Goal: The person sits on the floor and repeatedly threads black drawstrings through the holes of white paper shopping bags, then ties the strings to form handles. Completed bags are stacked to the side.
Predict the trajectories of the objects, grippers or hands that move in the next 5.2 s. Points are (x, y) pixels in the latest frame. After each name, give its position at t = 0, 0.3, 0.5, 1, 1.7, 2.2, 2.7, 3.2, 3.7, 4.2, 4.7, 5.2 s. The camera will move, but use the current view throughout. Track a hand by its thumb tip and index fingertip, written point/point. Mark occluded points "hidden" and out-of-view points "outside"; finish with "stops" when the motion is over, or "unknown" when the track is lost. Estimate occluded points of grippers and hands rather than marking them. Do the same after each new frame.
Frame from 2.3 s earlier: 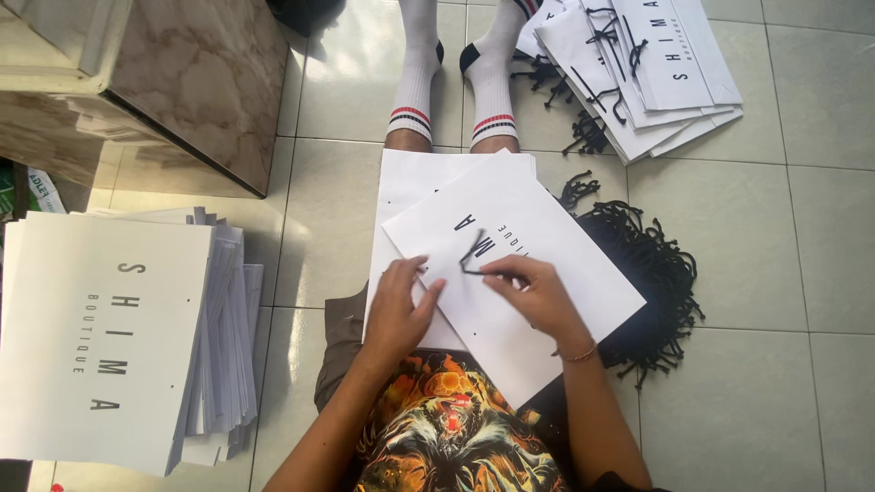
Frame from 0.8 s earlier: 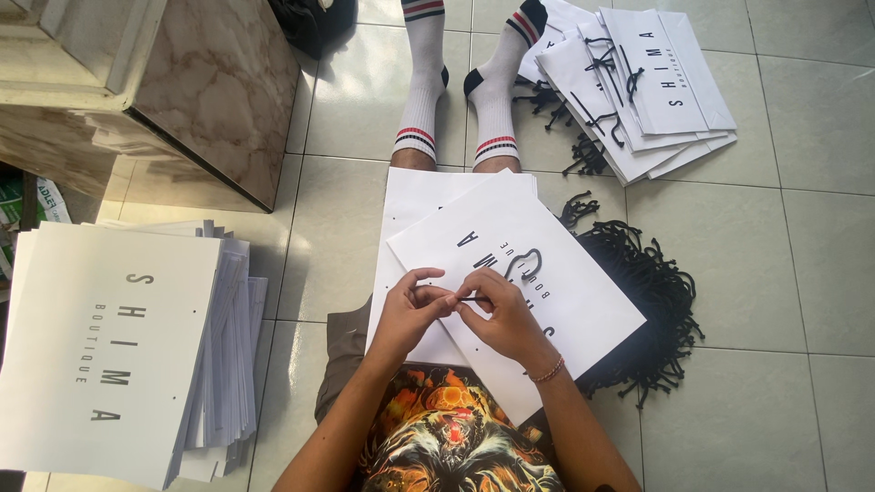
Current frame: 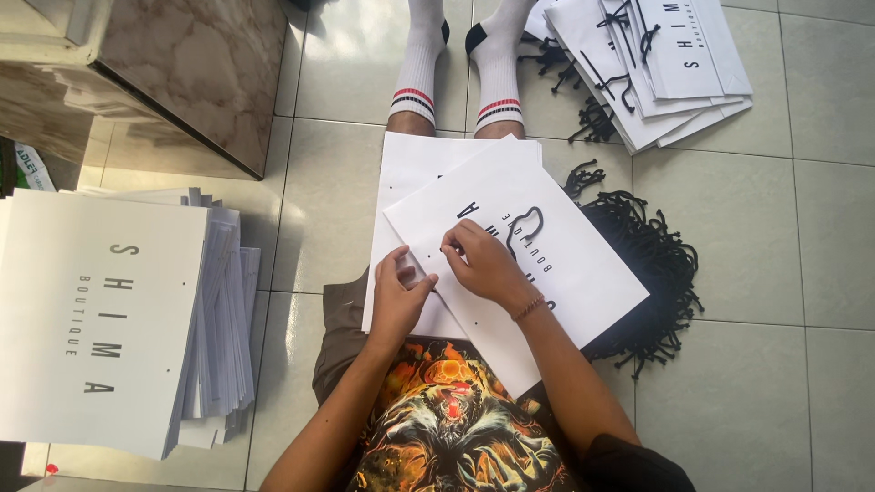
white SHIMA paper bag: (515, 260) (517, 256) (517, 258) (519, 258) (519, 260) (514, 261) (514, 261) (514, 261) (514, 261) (514, 261) (510, 265) (504, 240)
black drawstring cord: (522, 221) (524, 218) (523, 218) (524, 220) (524, 221) (453, 245) (458, 246) (456, 254) (460, 247) (460, 252) (494, 241) (479, 238)
left hand: (436, 279)/(405, 249) (431, 272)/(410, 245) (436, 276)/(422, 247) (422, 259)/(419, 241) (431, 262)/(428, 260) (437, 252)/(442, 236) (452, 246)/(450, 245) (446, 258)/(449, 263) (456, 259)/(456, 251) (459, 259)/(458, 254) (452, 272)/(405, 225) (441, 244)/(408, 220)
right hand: (445, 248)/(444, 247) (437, 247)/(438, 248) (436, 249)/(437, 249) (437, 266)/(438, 256) (448, 259)/(442, 245) (449, 264)/(442, 224) (464, 254)/(452, 247) (451, 257)/(456, 258) (471, 248)/(465, 248) (474, 250)/(470, 251) (533, 234)/(532, 224) (505, 260)/(516, 234)

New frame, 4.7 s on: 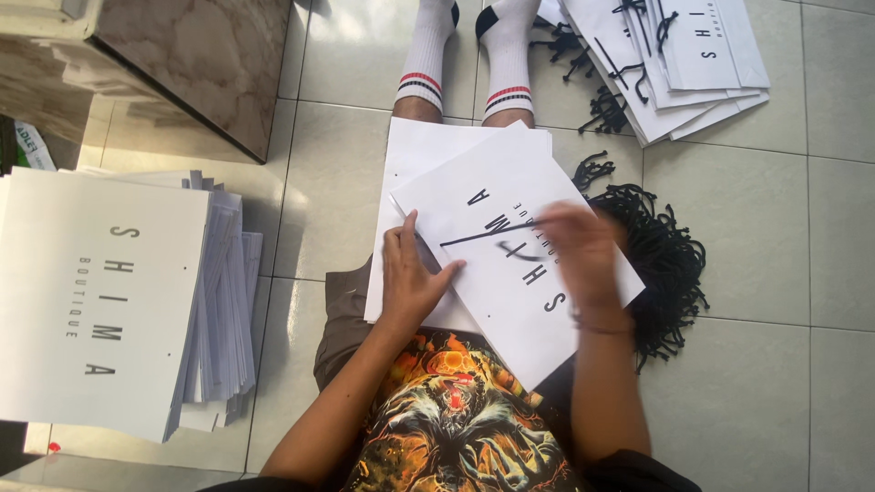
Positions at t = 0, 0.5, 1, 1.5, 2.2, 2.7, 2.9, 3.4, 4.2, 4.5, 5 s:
white SHIMA paper bag: (518, 256) (512, 230) (517, 227) (517, 227) (519, 228) (521, 230) (520, 230) (517, 219) stops
black drawstring cord: (503, 231) (488, 228) (475, 241) (470, 230) (475, 229) (477, 230) (478, 229) (478, 221) (475, 219) (470, 223) (446, 264)
left hand: (458, 261)/(411, 212) (447, 232)/(414, 207) (492, 259)/(485, 237) (476, 256)/(472, 249) (465, 274)/(459, 259) (467, 275)/(443, 261) (465, 276)/(440, 261) (464, 271)/(452, 263) (451, 258)/(457, 263) (460, 270)/(460, 269) (392, 279)/(390, 274)
right hand: (544, 224)/(542, 214) (513, 250)/(526, 224) (489, 249)/(485, 245) (481, 258)/(477, 247) (474, 271)/(467, 268) (478, 272)/(478, 268) (482, 271)/(480, 268) (486, 265)/(487, 267) (459, 274)/(462, 268) (466, 272)/(463, 265) (470, 283)/(465, 272)

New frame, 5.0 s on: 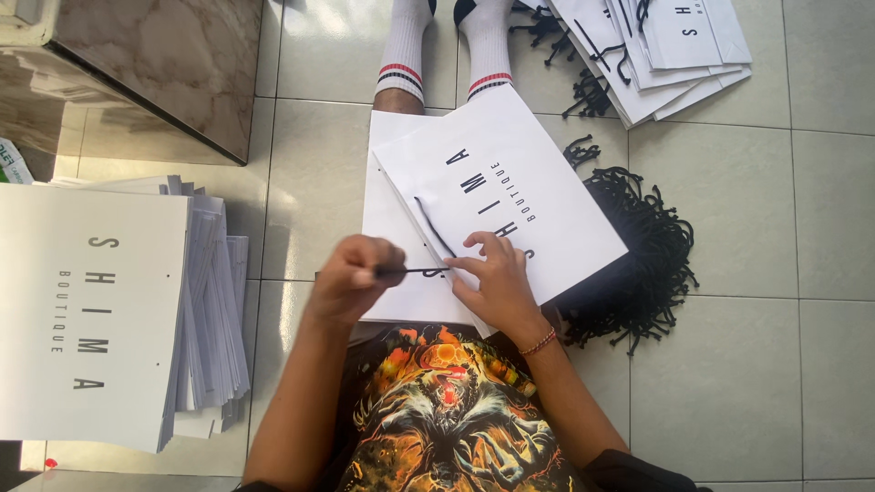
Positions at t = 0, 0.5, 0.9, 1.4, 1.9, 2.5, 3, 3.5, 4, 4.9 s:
white SHIMA paper bag: (498, 210) (492, 213) (492, 213) (492, 213) (492, 213) (492, 213) (490, 124) (477, 231) (499, 228) (504, 253)
black drawstring cord: (428, 260) (437, 248) (462, 244) (458, 256) (458, 255) (421, 221) (411, 186) (366, 223) stops
black drawstring cord: hidden hidden hidden hidden hidden hidden hidden hidden (655, 173) (523, 254)
left hand: (374, 278)/(371, 273) (457, 263)/(441, 240) (458, 248)/(456, 245) (452, 254)/(457, 255) (462, 268)/(463, 257) (449, 247)/(426, 217) (403, 229)/(401, 206) (392, 230)/(394, 237) (437, 248)/(418, 235) (416, 229)/(416, 222)
right hand: (455, 276)/(450, 265) (458, 274)/(453, 249) (475, 255)/(461, 248) (454, 259)/(461, 260) (478, 255)/(471, 254) (482, 225)/(492, 206) (621, 165)/(630, 144) (567, 245)/(570, 232) (654, 179)/(661, 166) (431, 251)/(433, 248)

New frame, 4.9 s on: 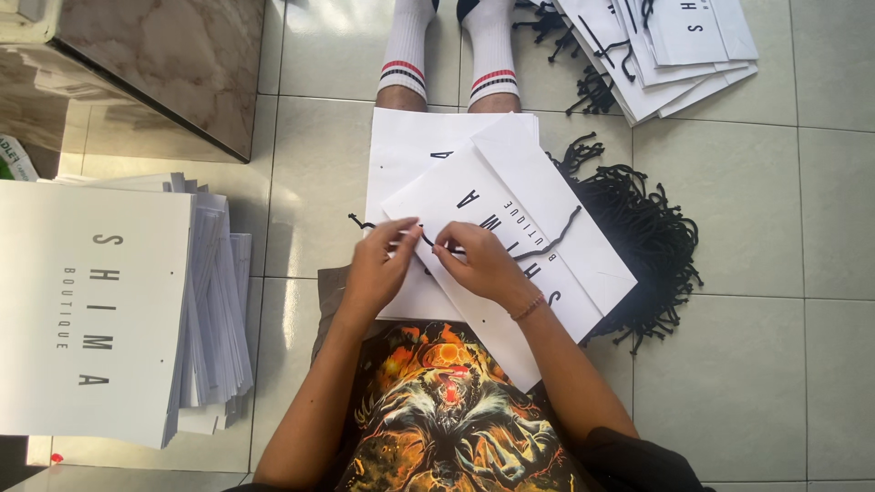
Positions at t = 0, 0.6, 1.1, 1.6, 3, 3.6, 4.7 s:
black drawstring cord: (526, 253) (527, 254) (529, 252) (529, 252) (540, 250) (540, 249) (448, 261)
left hand: (419, 228)/(419, 221) (443, 260)/(439, 253) (449, 255)/(449, 241) (438, 261)/(428, 236) (433, 257)/(431, 247) (439, 256)/(431, 247) (439, 239)/(432, 233)
right hand: (435, 250)/(436, 247) (444, 259)/(439, 250) (452, 251)/(430, 233) (440, 262)/(437, 257) (442, 255)/(441, 257) (439, 252)/(437, 250) (455, 260)/(442, 255)

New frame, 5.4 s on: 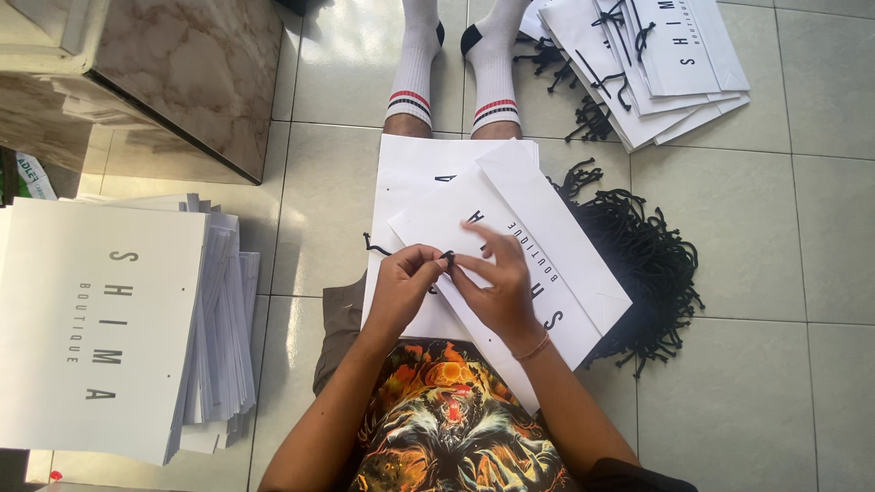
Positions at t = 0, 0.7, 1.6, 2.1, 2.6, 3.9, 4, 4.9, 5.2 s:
white SHIMA paper bag: (513, 272) (513, 272) (519, 273) (506, 258) (506, 231) (510, 229) (510, 228) (508, 229) (510, 222)
black drawstring cord: (448, 258) (458, 269) (447, 276) (567, 235) (489, 226) (485, 229) (487, 228) (489, 233) (499, 225)
left hand: (445, 261)/(451, 262) (455, 266)/(457, 253) (453, 297)/(437, 247) (453, 274)/(413, 230) (451, 234)/(463, 229) (452, 288)/(442, 275) (451, 287)/(444, 273) (463, 282)/(463, 280) (458, 287)/(453, 286)
right hand: (447, 260)/(450, 258) (470, 259)/(463, 259) (457, 286)/(451, 267) (704, 226)/(708, 223) (482, 266)/(476, 260) (469, 280)/(469, 283) (467, 279)/(468, 282) (472, 289)/(467, 284) (478, 282)/(467, 267)

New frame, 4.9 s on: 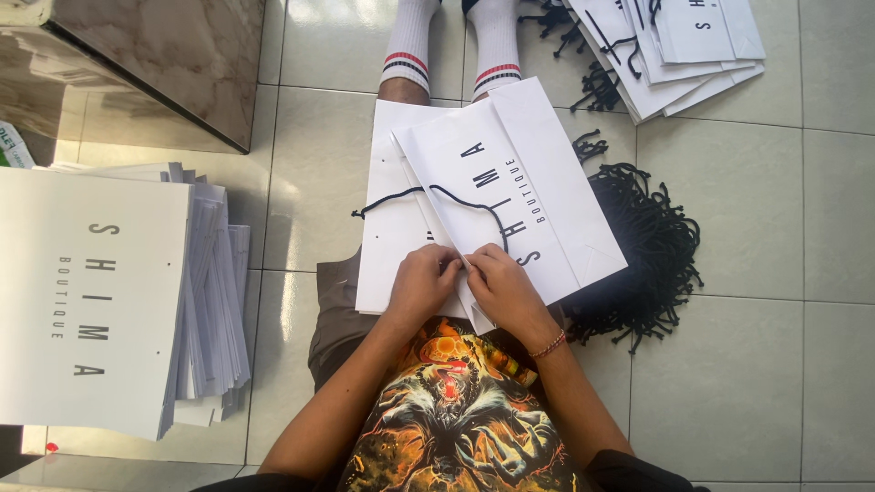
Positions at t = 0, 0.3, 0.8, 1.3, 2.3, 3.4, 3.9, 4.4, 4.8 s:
white SHIMA paper bag: (507, 204) (510, 196) (510, 197) (506, 196) (506, 196) (497, 205) (494, 216) (494, 206) (492, 204)
black drawstring cord: (487, 208) (497, 199) (452, 227) (464, 241) (471, 253) (431, 270) (405, 216) (397, 181) (391, 177)
left hand: (459, 259)/(459, 257) (454, 264)/(449, 263) (422, 252)/(434, 273) (459, 248)/(469, 232) (472, 268)/(477, 261) (417, 215)/(404, 192) (409, 215)/(407, 210) (366, 187)/(343, 182) (449, 258)/(442, 256)
right hand: (468, 266)/(463, 261) (475, 259)/(463, 244) (469, 273)/(461, 259) (488, 241)/(476, 230) (487, 254)/(476, 251) (473, 267)/(453, 252) (466, 291)/(447, 271) (481, 268)/(466, 264) (465, 270)/(467, 269)

